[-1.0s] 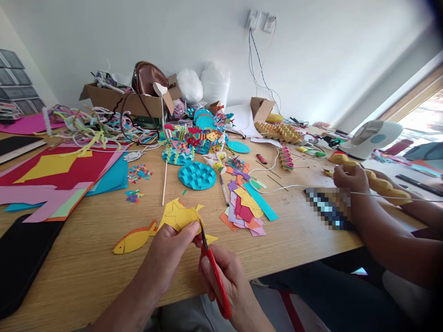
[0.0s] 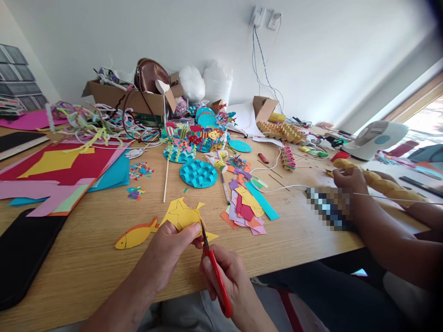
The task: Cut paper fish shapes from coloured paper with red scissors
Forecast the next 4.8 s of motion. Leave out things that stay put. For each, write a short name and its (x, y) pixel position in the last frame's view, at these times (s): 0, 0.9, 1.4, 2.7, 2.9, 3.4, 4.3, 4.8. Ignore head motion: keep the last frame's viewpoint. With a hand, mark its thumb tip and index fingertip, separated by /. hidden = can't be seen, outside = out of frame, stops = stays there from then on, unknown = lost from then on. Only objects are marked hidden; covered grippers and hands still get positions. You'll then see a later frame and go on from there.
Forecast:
red-handled scissors: (215, 270) (214, 272) (214, 273) (215, 276) (214, 276) (216, 277) (220, 280) (221, 281)
yellow paper with fish outline: (181, 218) (180, 219) (181, 221) (181, 223) (182, 223) (183, 224) (190, 229) (194, 231)
left hand: (203, 225)/(205, 232) (199, 225)/(200, 235) (198, 226)/(199, 237) (198, 222)/(200, 226) (198, 222)/(202, 222) (197, 223)/(201, 221) (204, 224)/(199, 231) (206, 226)/(203, 222)
right hand: (202, 253)/(210, 281) (201, 257)/(211, 282) (199, 260)/(211, 287) (200, 263)/(213, 288) (201, 261)/(213, 286) (202, 262)/(214, 286) (207, 258)/(205, 286) (209, 255)/(207, 282)

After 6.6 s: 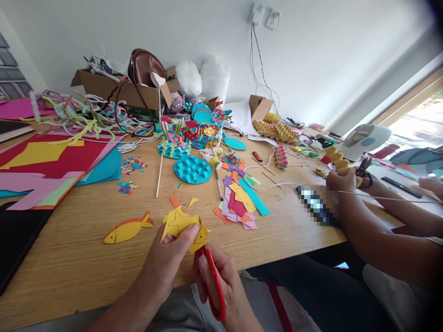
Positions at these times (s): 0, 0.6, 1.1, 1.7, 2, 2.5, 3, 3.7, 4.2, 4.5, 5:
red-handled scissors: (213, 275) (208, 272) (207, 272) (208, 274) (208, 274) (208, 274) (208, 274) (205, 276) (208, 267) (219, 226) (214, 216)
yellow paper with fish outline: (185, 227) (177, 223) (176, 222) (178, 222) (179, 222) (178, 222) (179, 223) (177, 224) (173, 226) (180, 229) (180, 225)
left hand: (197, 223)/(194, 218) (194, 222)/(197, 226) (192, 221)/(195, 224) (192, 223)/(194, 230) (191, 224)/(192, 232) (191, 226)/(188, 234) (192, 227)/(192, 234) (187, 230)/(183, 238) (184, 233)/(188, 238) (190, 240)/(190, 243) (187, 226)/(180, 233)
right hand: (200, 249)/(201, 282) (196, 253)/(204, 284) (195, 255)/(204, 284) (194, 256)/(204, 289) (194, 255)/(206, 288) (194, 259)/(206, 286) (194, 257)/(204, 288) (190, 262)/(203, 288) (193, 252)/(205, 280) (193, 234)/(201, 229) (195, 217)/(201, 220)

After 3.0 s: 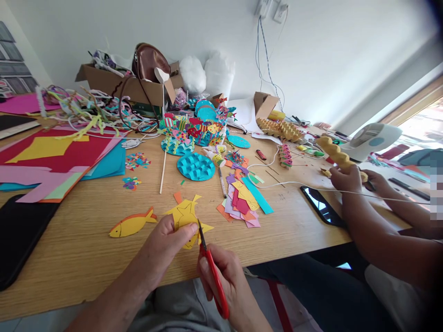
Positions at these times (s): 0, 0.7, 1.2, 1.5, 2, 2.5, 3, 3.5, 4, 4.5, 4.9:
red-handled scissors: (212, 270) (209, 272) (212, 263) (224, 223) (219, 213) (207, 261) (207, 259) (208, 261) (209, 263) stops
left hand: (197, 223)/(196, 231) (192, 226)/(188, 233) (189, 229)/(192, 234) (195, 236)/(194, 239) (191, 222)/(184, 229) (189, 210)/(187, 222) (193, 212)/(191, 222) (196, 215)/(194, 224) (195, 215)/(193, 225) (192, 217)/(191, 228) (192, 220)/(189, 232)
right hand: (198, 253)/(208, 283) (194, 258)/(207, 283) (198, 248)/(209, 275) (198, 230)/(206, 225) (201, 213)/(206, 216) (194, 247)/(206, 272) (194, 240)/(202, 267) (196, 241)/(203, 268) (197, 243)/(205, 271) (196, 245)/(200, 275) (193, 250)/(206, 280)

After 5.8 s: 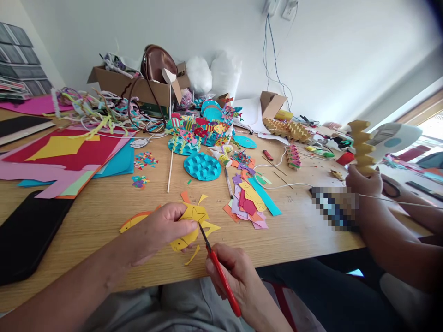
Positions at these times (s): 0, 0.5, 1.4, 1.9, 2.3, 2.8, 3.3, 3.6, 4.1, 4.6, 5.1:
red-handled scissors: (218, 270) (220, 270) (221, 264) (226, 264) (231, 270) (228, 270) (227, 275) (230, 279) stops
yellow paper with fish outline: (189, 225) (186, 226) (193, 215) (201, 226) (208, 231) (205, 233) (209, 235) (213, 237) (215, 239) (216, 240) (217, 244)
left hand: (202, 228)/(196, 236) (197, 233)/(196, 233) (203, 215)/(202, 218) (211, 214)/(207, 225) (219, 227)/(216, 222) (213, 219)/(208, 223) (215, 221)/(208, 223) (214, 222)/(205, 230) (213, 221)/(207, 231) (216, 223)/(208, 232) (215, 225)/(209, 235)
right hand: (202, 260)/(220, 281) (205, 261)/(226, 278) (207, 247)/(215, 275) (214, 244)/(212, 273) (216, 245)/(201, 269) (213, 244)/(208, 273) (215, 247)/(203, 269) (218, 251)/(197, 268) (215, 249)/(204, 271) (217, 248)/(205, 275) (218, 250)/(199, 268)

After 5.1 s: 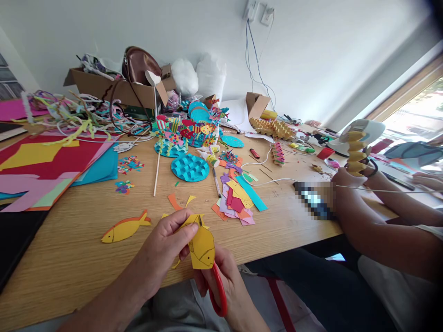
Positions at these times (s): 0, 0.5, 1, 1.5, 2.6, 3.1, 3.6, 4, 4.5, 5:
red-handled scissors: (216, 279) (216, 278) (215, 278) (214, 274) (190, 213) (215, 195) (204, 200) (195, 246) (193, 254) (194, 254)
yellow paper with fish outline: (201, 243) (200, 244) (199, 246) (198, 244) (171, 241) (176, 198) (164, 204) (149, 196) (154, 199) (157, 201)
left hand: (199, 225)/(193, 236) (199, 226)/(194, 237) (199, 227)/(194, 239) (198, 225)/(192, 236) (180, 231)/(176, 231) (184, 215)/(184, 216) (180, 208)/(178, 217) (169, 199)/(170, 210) (175, 204)/(176, 209) (177, 206)/(178, 210)
right hand: (200, 249)/(184, 269) (201, 249)/(181, 268) (200, 248)/(180, 266) (199, 243)/(180, 267) (184, 224)/(186, 220) (196, 195)/(203, 192) (184, 204)/(191, 200) (179, 232)/(189, 253) (178, 242)/(192, 262) (179, 240)/(190, 264)

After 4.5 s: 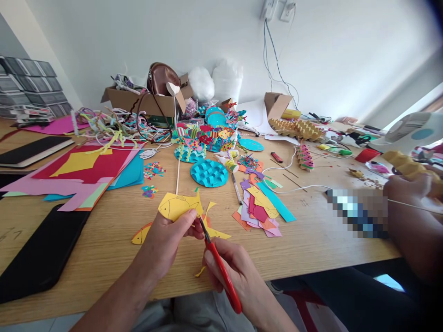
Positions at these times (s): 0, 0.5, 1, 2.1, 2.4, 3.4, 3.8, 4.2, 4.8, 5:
red-handled scissors: (219, 266) (219, 265) (219, 265) (220, 268) (220, 266) (222, 269) (223, 270) (223, 271) (226, 272) (227, 272)
yellow paper with fish outline: (180, 207) (182, 209) (183, 210) (187, 213) (187, 213) (189, 217) (188, 216) (191, 221) (195, 223) (198, 227)
left hand: (200, 212)/(201, 217) (201, 214)/(203, 219) (201, 215)/(203, 221) (202, 220)/(203, 227) (200, 220)/(203, 228) (203, 222)/(203, 231) (202, 219)/(201, 228) (202, 215)/(195, 217) (203, 219)/(197, 222) (205, 223)/(202, 224)
right hand: (203, 251)/(218, 274) (203, 249)/(215, 275) (204, 250)/(218, 277) (204, 255)/(221, 279) (204, 256)/(222, 278) (207, 260)/(225, 284) (207, 261)/(224, 283) (208, 261)/(224, 285) (212, 255)/(223, 285) (212, 252)/(223, 281)

